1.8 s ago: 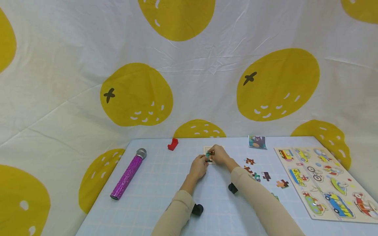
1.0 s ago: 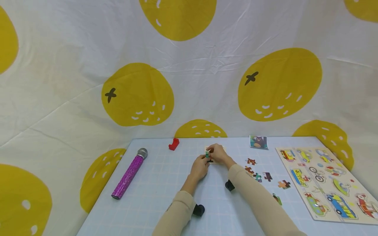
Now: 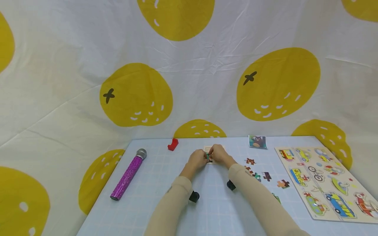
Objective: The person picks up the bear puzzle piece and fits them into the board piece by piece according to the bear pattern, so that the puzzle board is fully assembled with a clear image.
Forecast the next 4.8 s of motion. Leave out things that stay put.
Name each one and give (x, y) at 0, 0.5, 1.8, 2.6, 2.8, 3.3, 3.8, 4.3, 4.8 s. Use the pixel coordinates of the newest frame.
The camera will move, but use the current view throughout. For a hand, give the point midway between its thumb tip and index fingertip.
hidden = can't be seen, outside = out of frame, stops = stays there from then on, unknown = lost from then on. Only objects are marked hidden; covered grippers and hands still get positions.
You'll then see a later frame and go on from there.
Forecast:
right hand: (209, 157) (211, 158) (208, 159) (209, 157) (209, 158) (208, 155) (209, 160) (212, 161) (229, 152)

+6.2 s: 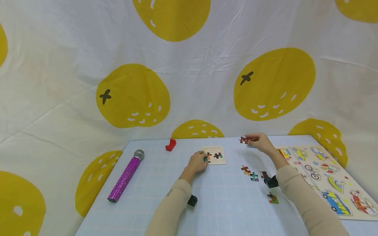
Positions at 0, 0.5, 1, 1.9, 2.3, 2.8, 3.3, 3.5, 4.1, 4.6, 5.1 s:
bear face jigsaw piece: (244, 140) (229, 144) (214, 148) (212, 148) (213, 147) (212, 147) stops
right hand: (247, 140) (231, 143) (215, 147) (213, 149) (216, 147) (212, 152) (212, 156) (213, 156) (217, 160) (221, 156) (249, 156)

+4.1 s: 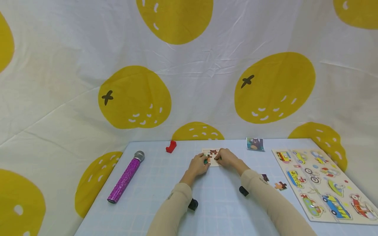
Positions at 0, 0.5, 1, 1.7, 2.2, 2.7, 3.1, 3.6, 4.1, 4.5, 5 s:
brown and peach bear body jigsaw piece: (245, 172) (245, 172) (245, 172) (245, 172) (247, 174) (244, 157) (241, 136) (234, 133) (224, 144) (216, 154) (213, 155)
right hand: (217, 162) (221, 157) (250, 158) (250, 176) (248, 176) (247, 158) (242, 135) (236, 134) (224, 141) (216, 151) (214, 156)

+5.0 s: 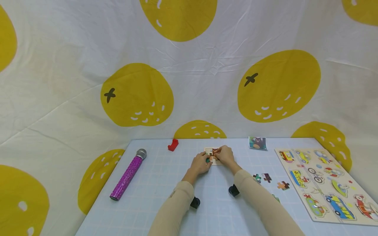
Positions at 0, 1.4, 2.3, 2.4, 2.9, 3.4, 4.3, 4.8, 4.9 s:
right hand: (216, 155) (218, 151) (214, 158) (215, 157) (222, 160) (227, 159) (215, 158) stops

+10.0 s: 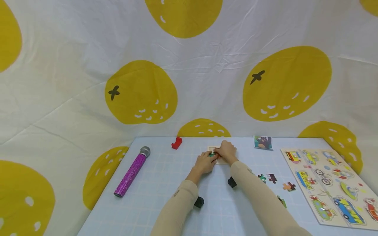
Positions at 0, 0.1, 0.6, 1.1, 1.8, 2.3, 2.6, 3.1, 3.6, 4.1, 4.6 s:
bear face jigsaw piece: (217, 150) (217, 149) (219, 143) (230, 149) (232, 149) (233, 149) (233, 149) (232, 148) (231, 147) (231, 149) (223, 146)
right hand: (218, 152) (218, 151) (221, 145) (234, 149) (217, 158) (216, 158) (217, 158) (219, 159) (227, 147) (232, 152) (225, 146)

